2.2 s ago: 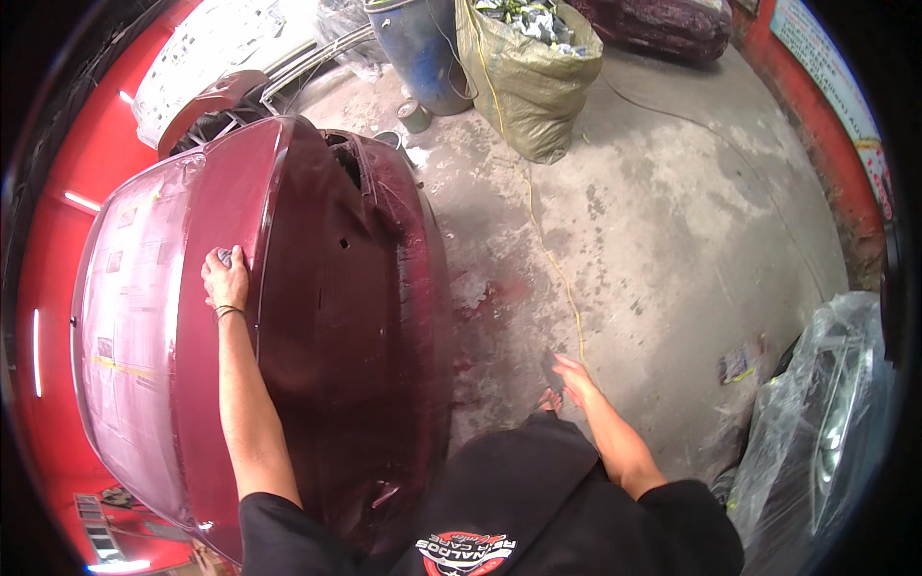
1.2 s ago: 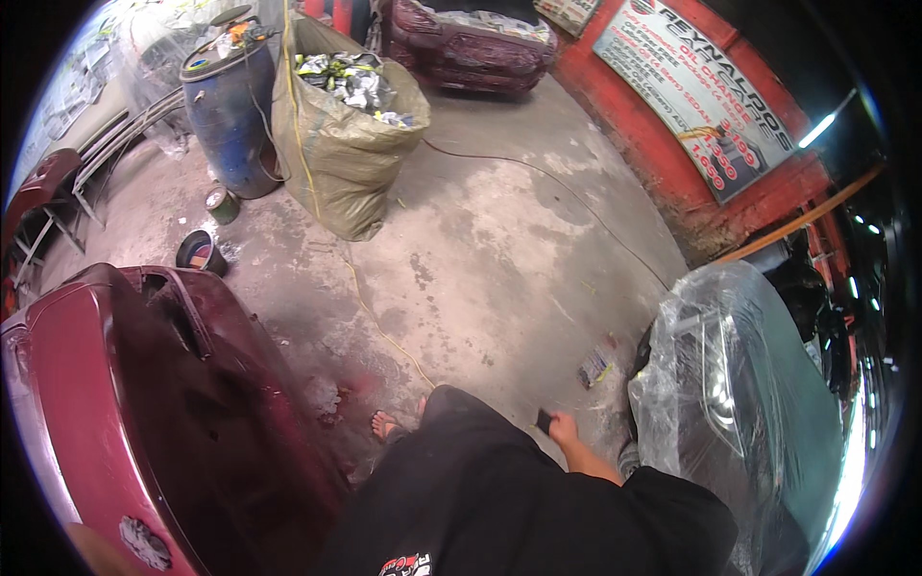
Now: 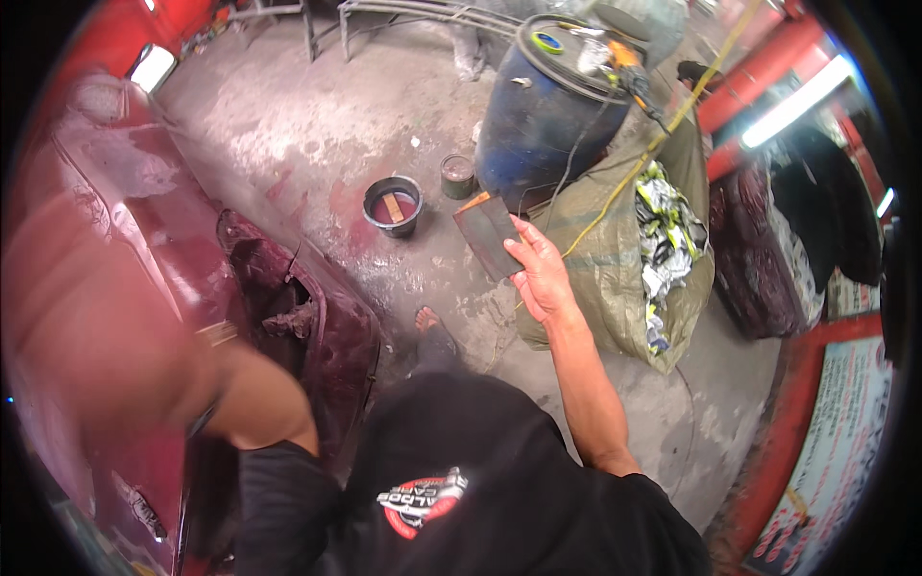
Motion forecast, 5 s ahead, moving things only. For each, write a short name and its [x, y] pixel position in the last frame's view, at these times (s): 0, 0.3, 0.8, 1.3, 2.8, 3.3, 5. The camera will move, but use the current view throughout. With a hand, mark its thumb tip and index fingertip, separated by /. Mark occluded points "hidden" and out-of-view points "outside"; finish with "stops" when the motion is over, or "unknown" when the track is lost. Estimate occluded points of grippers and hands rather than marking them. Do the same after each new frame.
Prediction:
sanding block wrapped in dark sandpaper: [491, 238] [430, 196] [366, 163] [376, 160] [305, 211] [280, 205] hidden
small crumpled gray rag: [145, 513] [145, 513] [145, 513] [145, 513] hidden hidden [122, 351]
right hand: [511, 247]/[511, 221] [437, 193]/[434, 177] [370, 153]/[362, 151] [376, 153]/[369, 155] [302, 202]/[295, 194] [291, 204]/[281, 191] [238, 242]/[217, 222]

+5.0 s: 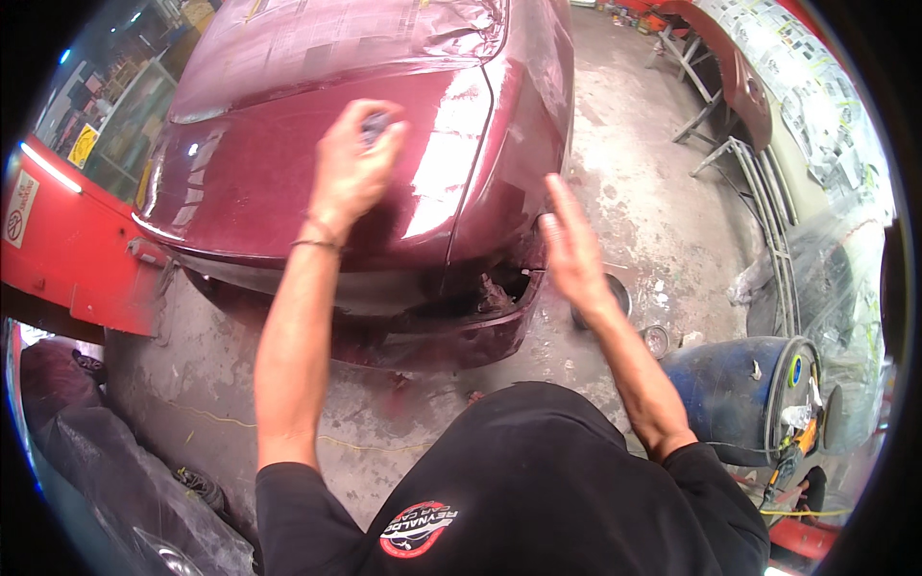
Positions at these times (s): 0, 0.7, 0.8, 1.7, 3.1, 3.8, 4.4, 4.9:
sanding block wrapped in dark sandpaper: hidden hidden [536, 126] [520, 186] [516, 173] [507, 163] [515, 127] [512, 149]
small crumpled gray rag: [375, 130] [515, 93] [522, 88] [488, 89] [518, 89] [520, 89] [487, 85] [472, 90]
left hand: [403, 125]/[395, 119] [466, 102]/[450, 82] [466, 100]/[448, 78] [466, 101]/[451, 83] [454, 104]/[442, 88] [454, 105]/[444, 88] [468, 95]/[447, 77] [480, 94]/[458, 73]
right hand: [549, 224]/[554, 187] [485, 207]/[490, 163] [517, 143]/[527, 114] [514, 209]/[523, 176] [517, 186]/[523, 156] [509, 192]/[511, 155] [504, 153]/[514, 121] [496, 184]/[509, 146]

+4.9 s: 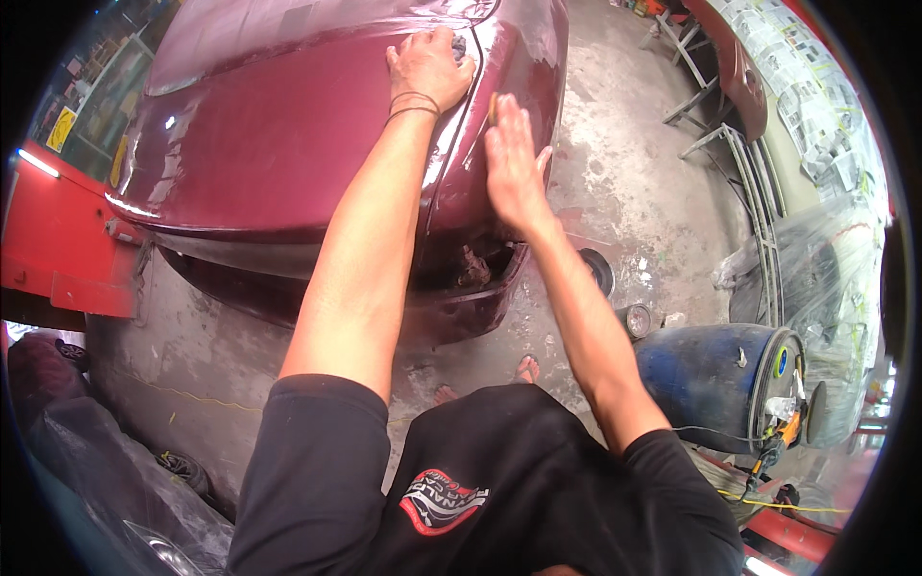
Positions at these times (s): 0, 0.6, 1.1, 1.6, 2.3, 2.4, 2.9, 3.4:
sanding block wrapped in dark sandpaper: [497, 115] [469, 138] [480, 105] [477, 134] [510, 117] [518, 95] [526, 84] [542, 83]
small crumpled gray rag: [458, 49] [462, 50] [437, 48] [426, 60] [500, 45] [502, 43] [520, 67] [518, 65]
left hand: [464, 58]/[442, 36] [470, 58]/[448, 35] [456, 53]/[434, 35] [443, 62]/[425, 44] [525, 45]/[504, 46] [524, 47]/[505, 48] [525, 76]/[527, 56] [526, 75]/[525, 59]
right hand: [479, 152]/[494, 113] [464, 166]/[470, 124] [483, 127]/[484, 92] [476, 155]/[480, 114] [507, 142]/[511, 112] [511, 115]/[517, 92] [521, 94]/[528, 74] [532, 96]/[539, 83]

